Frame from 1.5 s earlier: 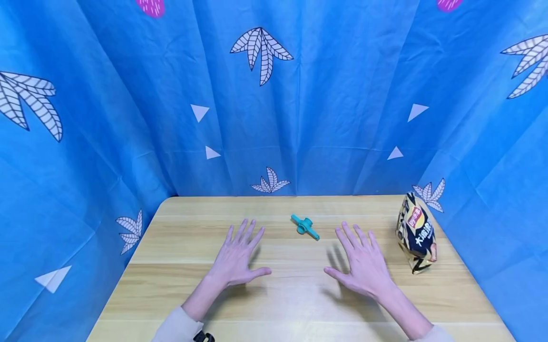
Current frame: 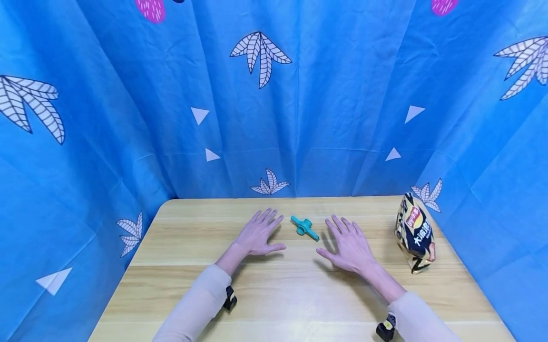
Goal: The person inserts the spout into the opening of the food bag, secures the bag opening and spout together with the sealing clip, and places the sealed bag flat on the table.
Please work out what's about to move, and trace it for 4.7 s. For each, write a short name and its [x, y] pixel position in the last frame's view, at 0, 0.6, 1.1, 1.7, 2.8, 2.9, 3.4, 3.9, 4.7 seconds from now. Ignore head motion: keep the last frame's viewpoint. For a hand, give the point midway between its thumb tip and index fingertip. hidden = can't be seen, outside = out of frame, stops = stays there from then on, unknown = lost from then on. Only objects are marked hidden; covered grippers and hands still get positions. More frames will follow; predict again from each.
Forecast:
teal sealing clip with spout: [305, 227] [305, 227] [305, 227] [304, 227] [304, 229] [304, 229] [303, 232] [302, 237] [299, 247]
left hand: [280, 232] [284, 226] [290, 225] [294, 225] [293, 232] [292, 232] [292, 236] [293, 238] [293, 244]
right hand: [319, 235] [314, 232] [312, 232] [310, 235] [312, 234] [312, 234] [310, 235] [309, 239] [306, 249]

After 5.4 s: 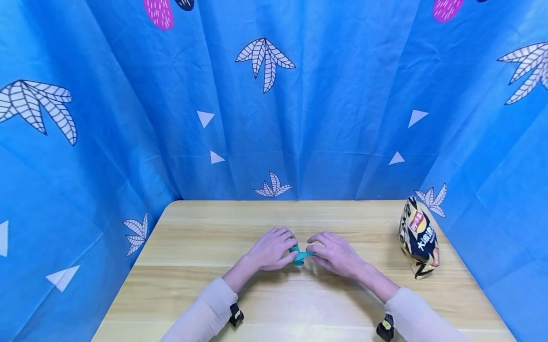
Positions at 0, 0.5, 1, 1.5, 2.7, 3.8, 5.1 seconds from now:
left hand: [293, 251] [291, 257] [291, 263] stops
right hand: [306, 255] [304, 258] [306, 259] [307, 261] [307, 263] [308, 265] [308, 272]

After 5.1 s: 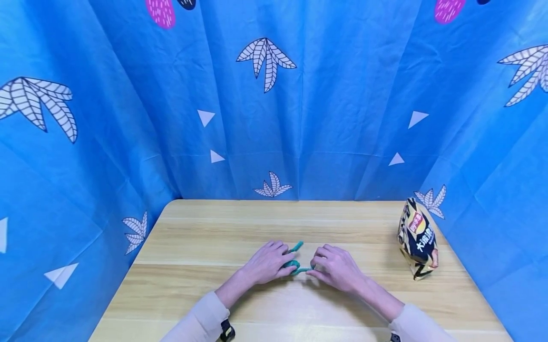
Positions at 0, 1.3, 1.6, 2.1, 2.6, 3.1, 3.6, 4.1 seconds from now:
teal sealing clip with spout: [292, 264] [286, 262] [283, 261] stops
left hand: [290, 266] [282, 266] stops

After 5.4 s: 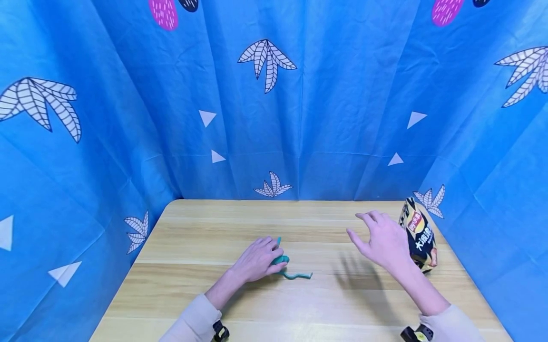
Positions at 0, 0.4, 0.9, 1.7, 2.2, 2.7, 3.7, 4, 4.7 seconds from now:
black and yellow chip bag: [419, 237] [419, 237] [419, 237] [419, 237] [414, 237] [411, 237] [402, 235] [396, 233] [381, 227]
right hand: [351, 225] [369, 215] [388, 211] [402, 211] [401, 214] [398, 218] [390, 216] [386, 214] [369, 211]

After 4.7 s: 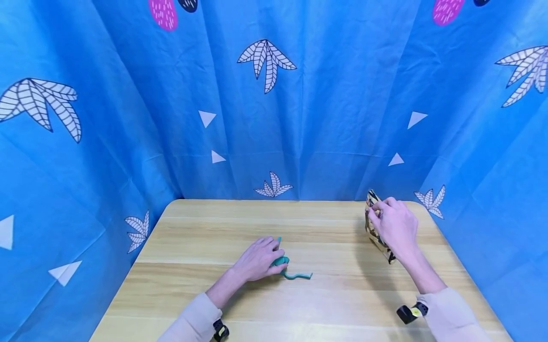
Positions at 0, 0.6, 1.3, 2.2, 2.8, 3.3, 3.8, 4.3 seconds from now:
black and yellow chip bag: [380, 228] [365, 225] [353, 224] [338, 223] [328, 223] stops
right hand: [369, 211] [359, 208] [346, 210] [332, 215] [327, 217] [323, 216] [324, 219] [330, 219]

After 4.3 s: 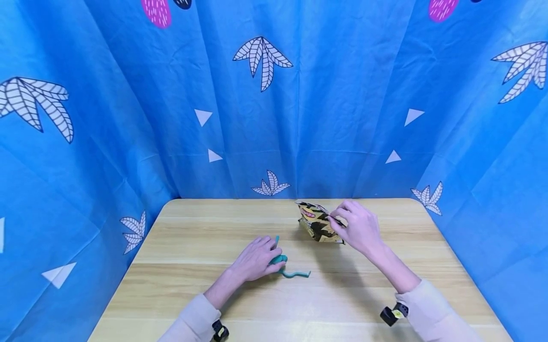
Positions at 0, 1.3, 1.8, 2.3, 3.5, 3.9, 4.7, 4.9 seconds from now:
teal sealing clip with spout: [280, 260] [279, 260] [279, 260] [279, 260] [279, 257] [276, 251] [277, 239] [277, 235]
black and yellow chip bag: [322, 223] [326, 229] [326, 230] [324, 231] [320, 233] [314, 236] stops
left hand: [278, 263] [277, 264] [277, 263] [276, 263] [276, 259] [273, 252] [273, 240] [274, 236]
right hand: [328, 218] [342, 224] [338, 225] [331, 226] [325, 227] [322, 230] stops

